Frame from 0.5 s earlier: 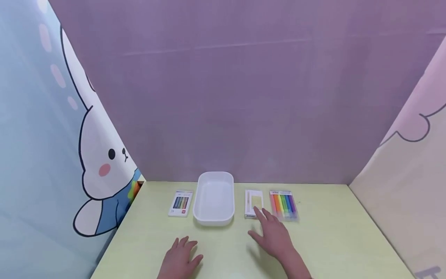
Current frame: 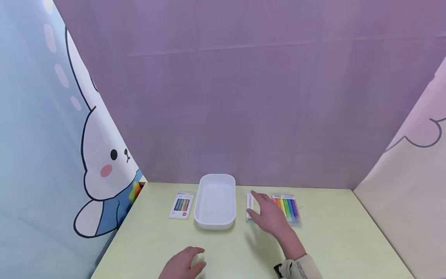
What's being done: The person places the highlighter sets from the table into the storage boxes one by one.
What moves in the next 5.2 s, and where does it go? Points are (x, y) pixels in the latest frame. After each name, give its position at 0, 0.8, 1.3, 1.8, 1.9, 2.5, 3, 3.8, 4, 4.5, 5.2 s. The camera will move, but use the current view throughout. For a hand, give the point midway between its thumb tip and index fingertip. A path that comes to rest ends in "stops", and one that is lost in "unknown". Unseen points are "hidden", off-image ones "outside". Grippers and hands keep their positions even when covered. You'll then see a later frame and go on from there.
left hand: (204, 259) (211, 245) (200, 237) (190, 229) (188, 224) (175, 213) (180, 209) (182, 206) stops
right hand: (248, 200) (230, 194) stops

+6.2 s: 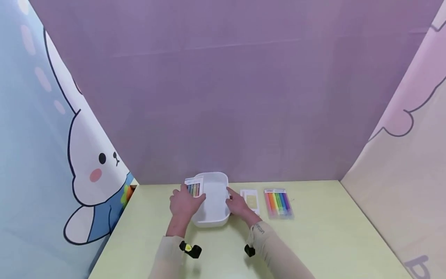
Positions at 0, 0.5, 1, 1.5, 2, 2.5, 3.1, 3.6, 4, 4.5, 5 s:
small white box with colored pens pictured: (193, 191) (203, 190) (208, 189) (209, 203) stops
left hand: (194, 190) (202, 191) (208, 190) (199, 189) (191, 190) stops
right hand: (226, 191) (225, 192) (226, 192) (227, 192) (226, 192) (226, 192) (226, 192) (225, 191) (226, 191) (225, 194) (235, 200)

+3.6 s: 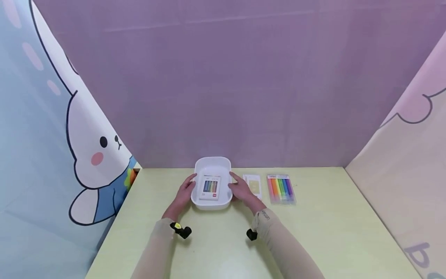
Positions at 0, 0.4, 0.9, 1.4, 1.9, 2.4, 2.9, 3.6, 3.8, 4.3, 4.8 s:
right hand: (228, 178) (228, 178) (227, 181) (237, 187) (245, 188) (246, 186) (246, 187) (248, 188) (248, 189) (249, 187) (249, 182)

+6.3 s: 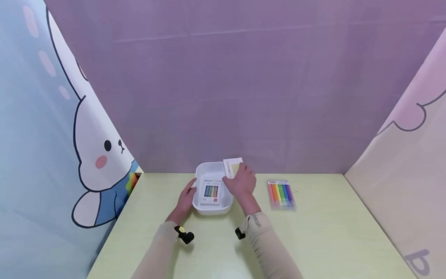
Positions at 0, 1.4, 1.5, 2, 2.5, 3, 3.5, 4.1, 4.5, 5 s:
white box with pale yellow panel: (235, 171) (210, 192) stops
right hand: (232, 171) (213, 175) (215, 176) (235, 179) (259, 183) (274, 187) (280, 193) (278, 197) (279, 195) (275, 194)

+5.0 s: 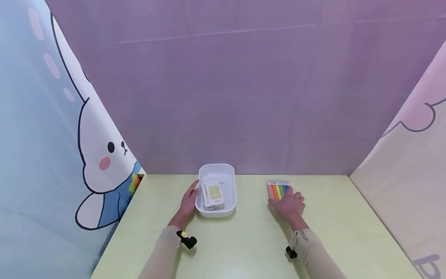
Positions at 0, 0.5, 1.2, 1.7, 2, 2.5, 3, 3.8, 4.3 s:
clear pack of rainbow highlighters: (281, 195) (268, 185) (244, 174) (228, 169) (219, 170) (215, 173) (213, 177) (217, 190) (218, 190)
right hand: (279, 195) (268, 185) (243, 175) (227, 170) (219, 170) (213, 174) (210, 177) (225, 186) (234, 195)

